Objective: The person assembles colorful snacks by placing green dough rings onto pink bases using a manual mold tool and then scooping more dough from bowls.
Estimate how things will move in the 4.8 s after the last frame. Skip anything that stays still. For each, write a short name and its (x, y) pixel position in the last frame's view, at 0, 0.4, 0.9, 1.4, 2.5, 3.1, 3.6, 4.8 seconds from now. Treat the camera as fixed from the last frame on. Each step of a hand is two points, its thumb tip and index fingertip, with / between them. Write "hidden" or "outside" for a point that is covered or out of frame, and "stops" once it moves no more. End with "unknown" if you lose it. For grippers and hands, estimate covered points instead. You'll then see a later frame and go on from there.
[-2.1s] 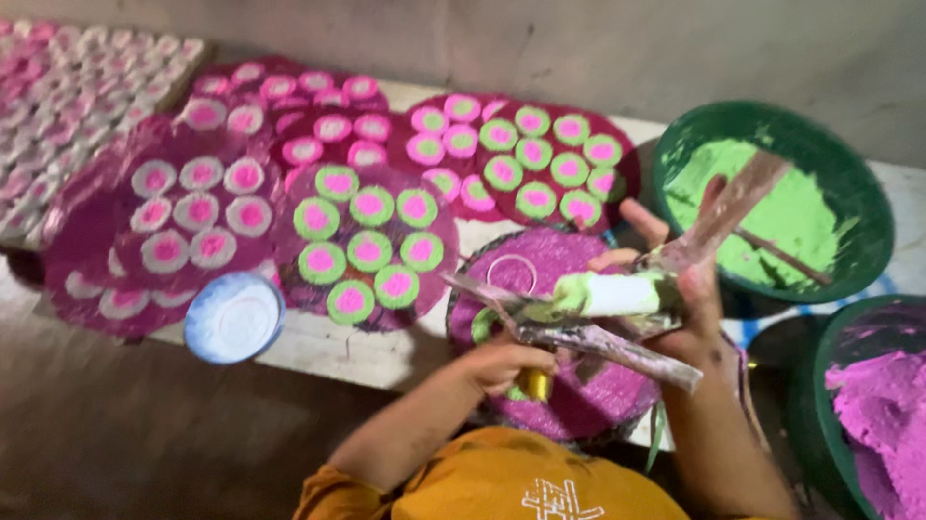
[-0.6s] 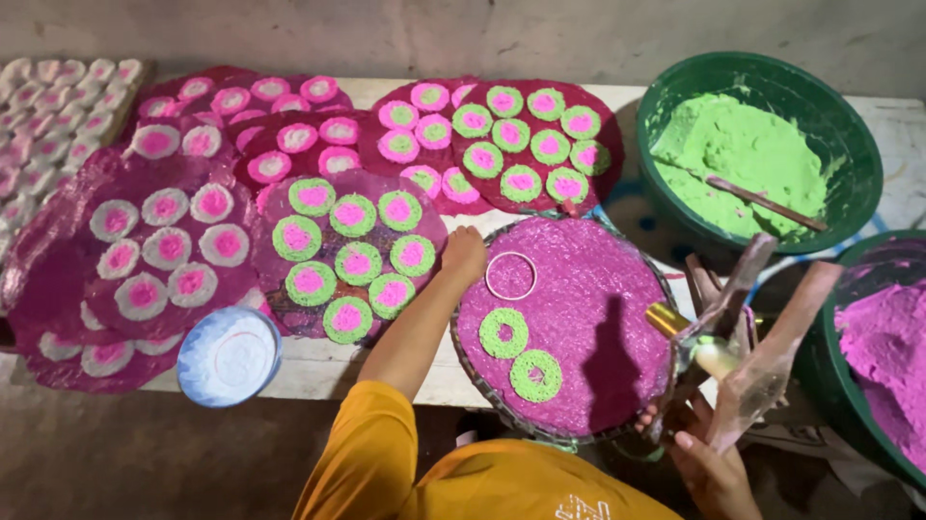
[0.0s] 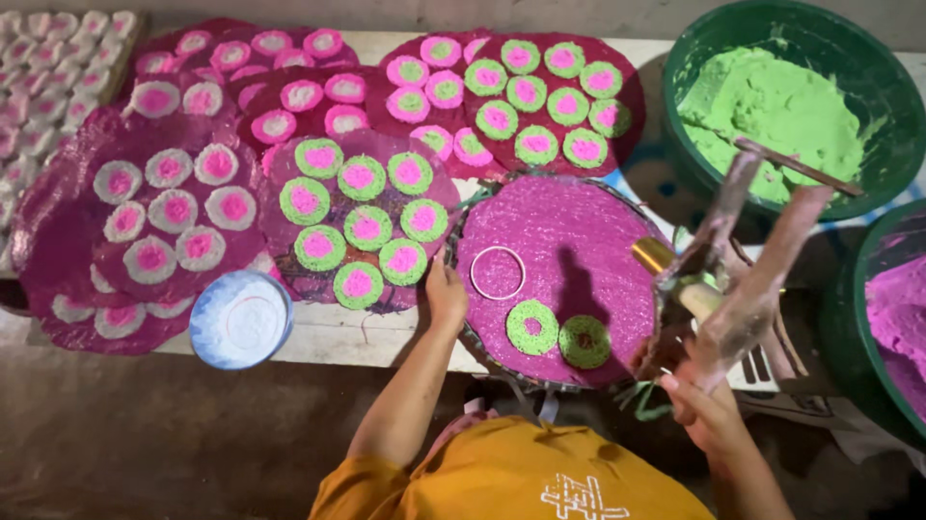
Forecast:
wooden dough press with brass barrel and green dough: (709, 300) (633, 294) (637, 346) (697, 354) (546, 316) (557, 305) (553, 323) (750, 337)
thin white ring mold: (498, 273) (498, 273) (498, 273) (544, 371) (529, 341) stops
round woven tray with pink mat: (561, 282) (568, 280) (572, 293) (588, 306) stops
left hand: (448, 265)/(444, 242) (456, 267)/(448, 244) (462, 312)/(448, 286) (529, 376)/(531, 363) (433, 267)/(453, 265) (452, 256)/(472, 256) (444, 272)/(468, 277) (522, 328)/(520, 325)
right hand: (675, 387)/(675, 338) (616, 377)/(609, 312) (628, 423)/(615, 382) (674, 438)/(650, 397) (587, 325)/(612, 368) (591, 318)/(607, 339) (598, 333)/(627, 377) (818, 397)/(715, 369)

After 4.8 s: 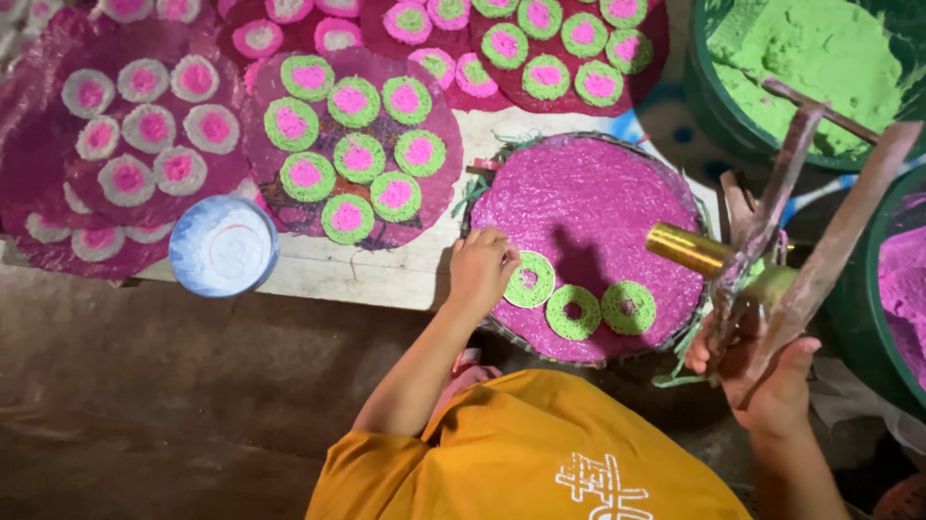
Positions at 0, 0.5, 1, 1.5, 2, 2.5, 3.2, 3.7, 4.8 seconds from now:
wooden dough press with brass barrel and green dough: (760, 282) (738, 274) (667, 251) (534, 197) (545, 191) (534, 204) (724, 234) (754, 231) (501, 375)
thin white ring mold: (527, 279) (522, 272) (513, 220) (515, 221) (515, 221) (515, 221) (520, 223) (555, 168) (552, 171)
left hand: (516, 265)/(513, 261) (525, 306)/(512, 225) (530, 225)/(492, 156) (413, 131)/(441, 144) (447, 137)/(463, 148) (444, 139)/(456, 154) (512, 255)/(527, 181) (550, 204)/(564, 110) (449, 342)/(490, 319)
right hand: (826, 347)/(715, 315) (795, 337)/(696, 309) (714, 296)/(645, 280) (565, 202)/(592, 244) (575, 199)/(591, 218) (562, 212)/(578, 239) (762, 280)/(694, 283) (771, 288)/(709, 297) (612, 448)/(630, 438)

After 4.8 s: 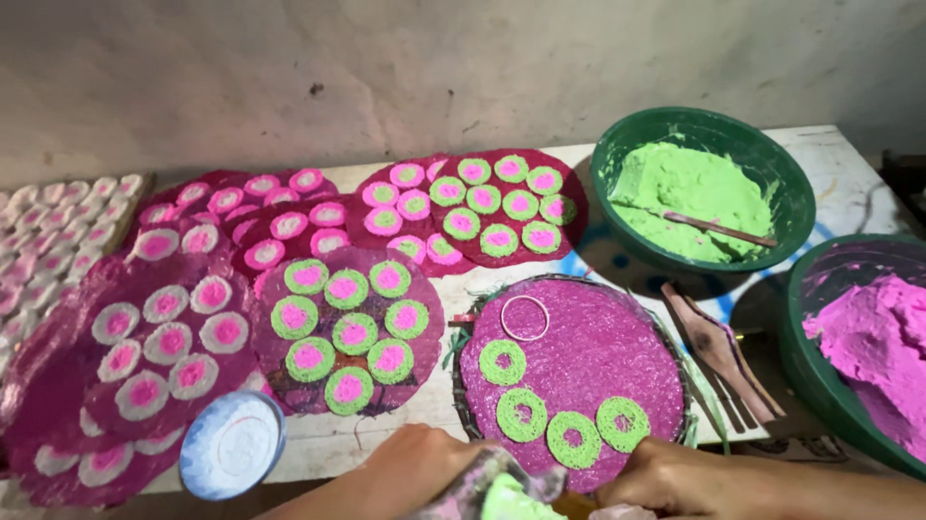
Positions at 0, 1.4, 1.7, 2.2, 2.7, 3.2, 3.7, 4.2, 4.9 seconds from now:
wooden dough press with brass barrel and green dough: (514, 494) (666, 357) (615, 350) (547, 355) (526, 388) (603, 199) (583, 181) (572, 306) (476, 300)
long wooden dough spatula: (715, 228) (715, 228) (715, 228) (715, 228) (700, 175) (702, 169) (721, 202) (731, 262) (555, 334)
left hand: (462, 476)/(496, 446) (631, 404)/(630, 400) (610, 393)/(608, 392) (567, 394)/(563, 389) (552, 424)/(545, 411) (622, 229)/(622, 232) (605, 205)/(578, 199) (593, 311)/(589, 269) (495, 302)/(476, 269)
right hand: outside (791, 365)/(792, 357) (864, 362)/(855, 350) (756, 296)/(744, 288) (699, 177)/(697, 174) (703, 171)/(693, 167) (716, 213)/(700, 200) (727, 271)/(702, 260) (567, 349)/(544, 316)

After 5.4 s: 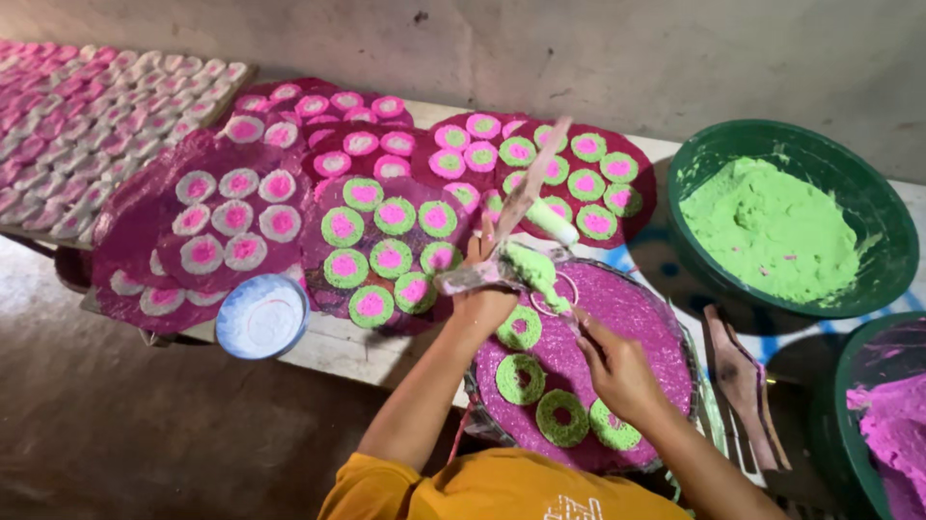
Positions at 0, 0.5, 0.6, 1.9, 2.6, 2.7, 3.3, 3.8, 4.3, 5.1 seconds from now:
wooden dough press with brass barrel and green dough: (502, 250) (517, 296) (510, 306) (487, 285) (490, 250) (488, 232) (498, 219) (614, 329) (547, 417) (722, 490)
long wooden dough spatula: (574, 321) (631, 314) (641, 326) (699, 320) (558, 318) (566, 331) (708, 307) (693, 200) stops
left hand: (520, 269)/(488, 218) (530, 315)/(523, 296) (528, 330)/(530, 300) (506, 295)/(509, 268) (504, 255)/(492, 217) (500, 242)/(485, 200) (503, 258)/(502, 247) (589, 365)/(607, 338) (561, 440)/(570, 419) (541, 275)/(529, 257)
right hand: (576, 339)/(572, 305) (584, 322)/(575, 297) (597, 345)/(576, 317) (647, 333)/(626, 310) (560, 325)/(553, 283) (567, 346)/(561, 313) (709, 300)/(692, 292) (725, 267)/(676, 219) (569, 433)/(565, 401) outside/(680, 495)

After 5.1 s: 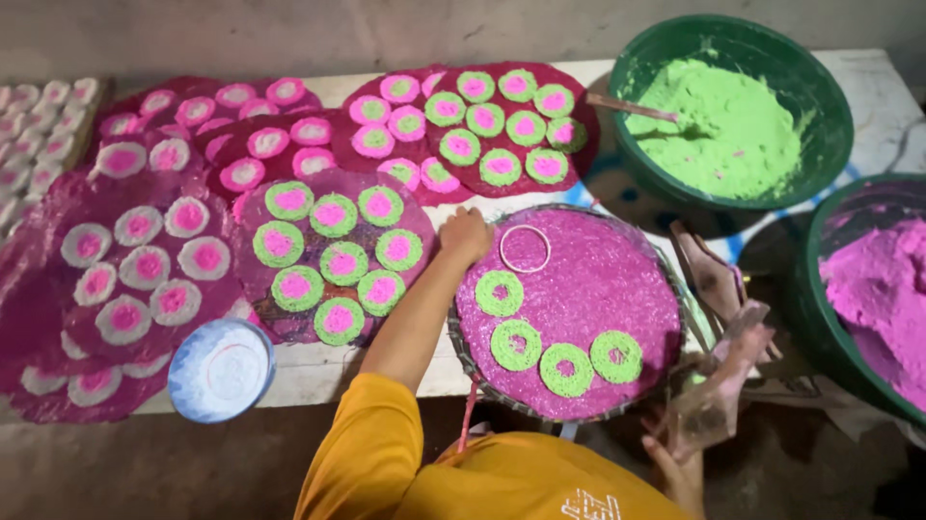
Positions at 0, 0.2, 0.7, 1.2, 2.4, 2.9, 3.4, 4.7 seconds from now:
wooden dough press with brass barrel and green dough: (709, 390) (736, 381) (663, 246) (733, 288) (496, 296) (500, 292) (482, 303) (698, 288)
thin white ring mold: (524, 248) (524, 248) (524, 248) (476, 332) (477, 330) (477, 330) (477, 330) (554, 314)
round woven tray with pink mat: (567, 312) (570, 310) (546, 311) stops
left hand: (492, 236)/(475, 220) (481, 232)/(466, 226) (442, 328)/(425, 309) (477, 365)/(484, 344) (377, 274)/(403, 264) (404, 263)/(420, 259) (378, 269)/(402, 267) (556, 350)/(553, 276)
right hand: (648, 442)/(673, 404) (664, 409)/(679, 394) (651, 295)/(675, 265) (686, 331)/(713, 298) (538, 294)/(564, 342) (534, 295)/(562, 323) (521, 311)/(552, 346) (752, 321)/(681, 320)

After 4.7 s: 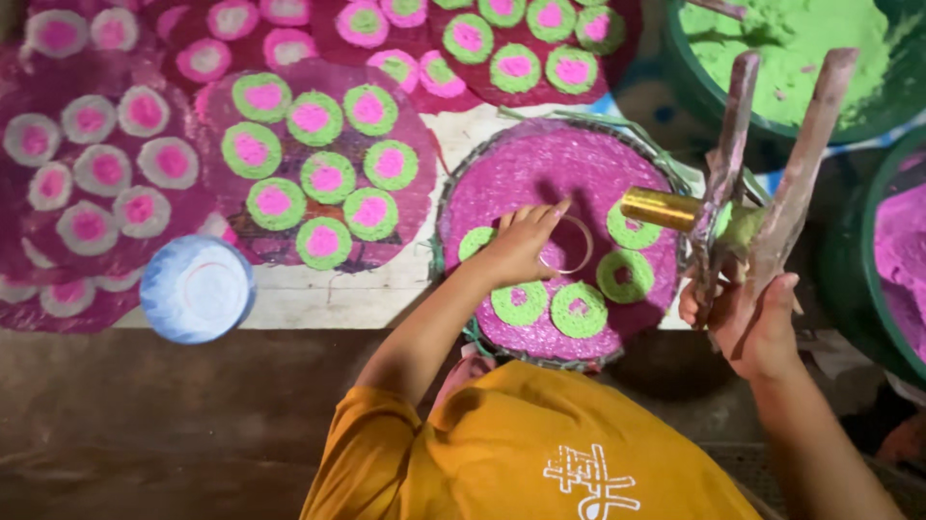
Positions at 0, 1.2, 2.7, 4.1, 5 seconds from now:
wooden dough press with brass barrel and green dough: (741, 231) (584, 230) (642, 194) (722, 226) (734, 226)
thin white ring mold: (563, 244) (557, 254) (567, 259) (568, 254) (590, 225)
left hand: (559, 280)/(567, 197) (479, 172)/(498, 187) (555, 238)/(551, 203) (541, 240)/(539, 240) (573, 260)/(580, 170)
right hand: (801, 279)/(709, 264) (622, 243)/(641, 267) (677, 222)/(672, 253) (762, 282)/(691, 282) (769, 289)/(700, 277)

